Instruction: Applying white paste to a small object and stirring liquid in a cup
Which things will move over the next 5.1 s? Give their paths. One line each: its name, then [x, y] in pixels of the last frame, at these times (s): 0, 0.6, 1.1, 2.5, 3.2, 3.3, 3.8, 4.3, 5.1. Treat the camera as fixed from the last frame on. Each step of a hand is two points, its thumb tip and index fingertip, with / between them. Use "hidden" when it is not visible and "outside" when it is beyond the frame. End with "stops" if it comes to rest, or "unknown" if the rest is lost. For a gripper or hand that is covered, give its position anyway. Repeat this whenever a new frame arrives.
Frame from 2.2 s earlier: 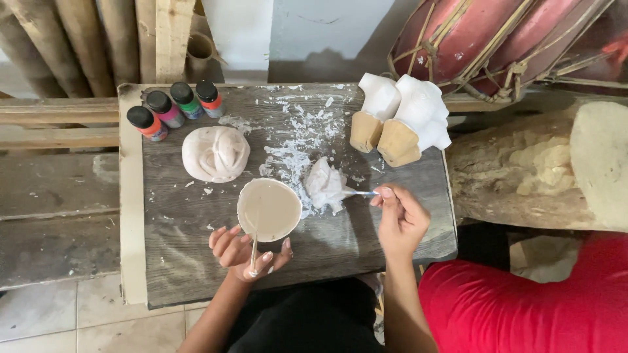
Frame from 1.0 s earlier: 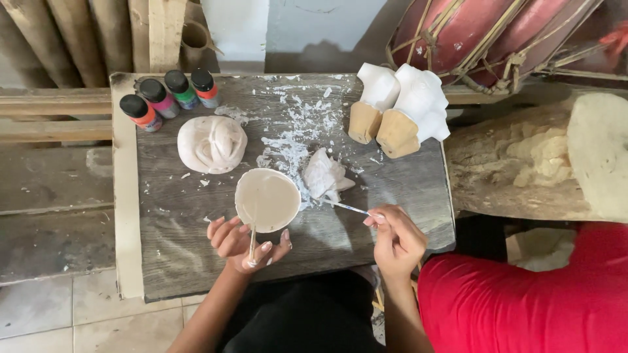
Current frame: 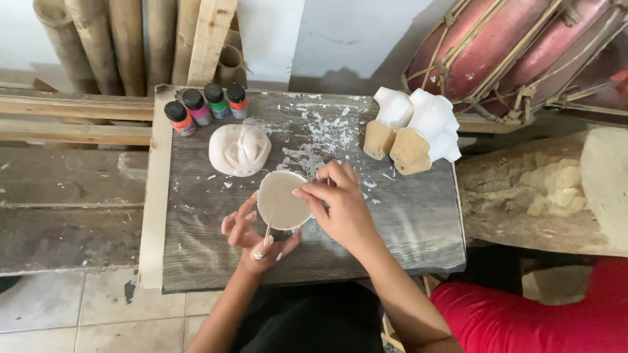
thin blue and white paintbrush: [312, 188] [329, 200] [378, 205] [363, 217] [360, 215] [367, 215] [372, 214] [373, 216] [353, 194]
left hand: [297, 226]/[273, 245] [296, 227]/[265, 252] [298, 228]/[257, 251] [294, 227]/[251, 246] [295, 227]/[252, 245] [295, 228]/[253, 245] [295, 228]/[256, 244] [295, 227]/[256, 244] [298, 225]/[257, 239]
right hand: [299, 191]/[303, 189] [373, 193]/[369, 190] [424, 205]/[417, 205] [389, 221]/[377, 224] [382, 218]/[372, 221] [388, 218]/[377, 220] [393, 216]/[383, 219] [394, 219]/[382, 221] [369, 191]/[361, 198]

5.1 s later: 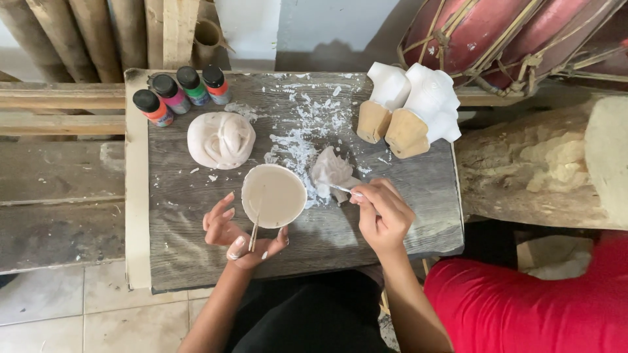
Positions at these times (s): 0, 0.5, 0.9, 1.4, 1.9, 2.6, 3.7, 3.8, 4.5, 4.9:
thin blue and white paintbrush: [343, 190] [341, 188] [348, 175] [366, 175] [372, 180] [375, 200] [296, 185] [304, 184] [385, 190] [378, 197]
left hand: [286, 221]/[240, 244] [286, 222]/[240, 242] [287, 224]/[242, 242] [286, 224]/[241, 242] [286, 225]/[243, 241] [285, 226]/[240, 241] [293, 221]/[242, 227] [292, 220]/[244, 224] [296, 222]/[235, 224] [296, 223]/[234, 225]
right hand: [361, 186]/[352, 194] [356, 183]/[348, 191] [364, 172]/[354, 179] [390, 174]/[379, 180] [400, 179]/[388, 187] [406, 203]/[394, 209] [305, 181]/[298, 183] [322, 173]/[314, 176] [434, 180]/[423, 184] [423, 190]/[411, 193]

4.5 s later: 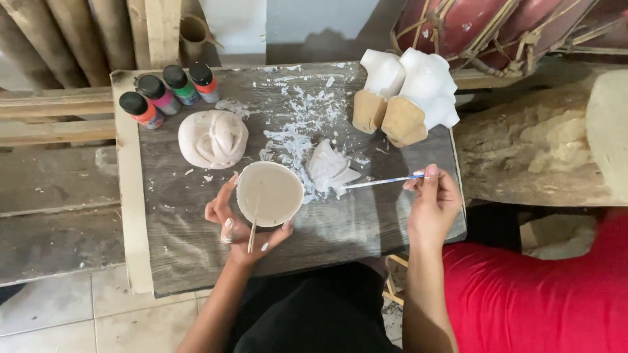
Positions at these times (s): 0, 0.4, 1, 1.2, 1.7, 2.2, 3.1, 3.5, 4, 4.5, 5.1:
thin blue and white paintbrush: [384, 181] [377, 189] [371, 194] [373, 197] [378, 191] [380, 199] [376, 195] [381, 201] [376, 206] [366, 193] [354, 175]
right hand: [433, 168]/[421, 173] [422, 179]/[410, 183] [406, 188]/[394, 194] [406, 192]/[395, 198] [417, 190]/[404, 195] [419, 192]/[405, 196] [400, 192]/[389, 197] [411, 199]/[398, 205] [406, 203]/[394, 209] [390, 191]/[376, 197] [382, 167]/[371, 175]

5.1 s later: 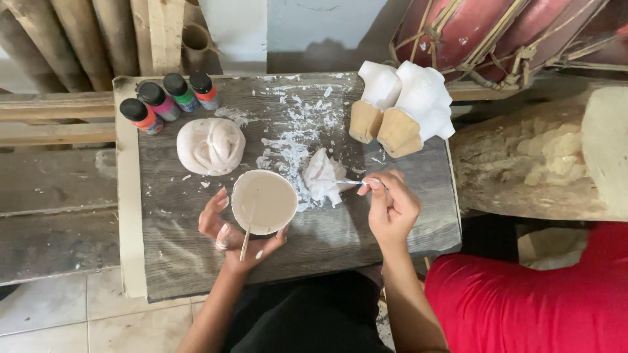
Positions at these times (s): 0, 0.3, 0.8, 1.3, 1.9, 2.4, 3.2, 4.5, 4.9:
thin blue and white paintbrush: [347, 182] [357, 178] [352, 177] [279, 211] [346, 180] [362, 172] [361, 177] [363, 170] [359, 168]
left hand: [287, 223]/[223, 230] [286, 227]/[223, 229] [290, 224]/[217, 213] [287, 234]/[222, 229] [285, 226]/[229, 193] [288, 222]/[227, 189] [287, 219]/[228, 186] [288, 219]/[215, 214] [288, 218]/[214, 214]
right hand: [375, 176]/[364, 183] [384, 170]/[372, 178] [402, 175]/[383, 178] [277, 209]/[277, 216] [405, 162]/[392, 169] [411, 162]/[397, 169] [403, 166]/[391, 170] [406, 159]/[392, 166] [396, 155]/[383, 164]

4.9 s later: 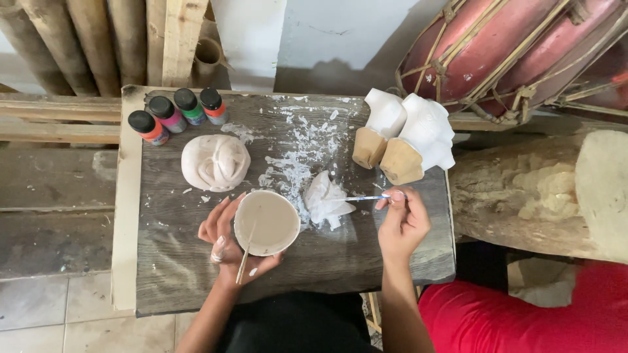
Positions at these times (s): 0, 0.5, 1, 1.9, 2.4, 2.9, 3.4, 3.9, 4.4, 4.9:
thin blue and white paintbrush: [361, 198] [354, 187] [350, 196] [345, 210] [341, 208] [335, 213] [330, 200] [337, 212] [350, 210] [357, 195]
left hand: [287, 243]/[216, 239] [289, 242]/[221, 235] [289, 241]/[223, 236] stops
right hand: [399, 190]/[385, 197] [386, 179]/[373, 186] [384, 187]/[372, 194] [377, 199]/[366, 208] [364, 199]/[354, 206] [356, 201]/[347, 210] [350, 189]/[342, 199] [362, 199]/[353, 208] [382, 198]/[370, 206] [394, 183]/[380, 191]

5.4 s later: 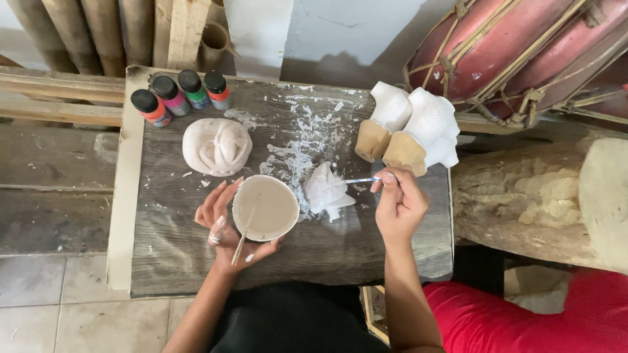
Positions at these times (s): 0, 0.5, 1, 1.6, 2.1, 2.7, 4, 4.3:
thin blue and white paintbrush: [356, 180] [357, 179] [357, 184] [355, 184] [356, 180] [369, 192] stops
right hand: [391, 171]/[379, 178] [388, 171]/[376, 177] [392, 175]/[379, 182] [389, 177]/[377, 183] [387, 170]/[374, 178] [407, 184]/[392, 192] stops

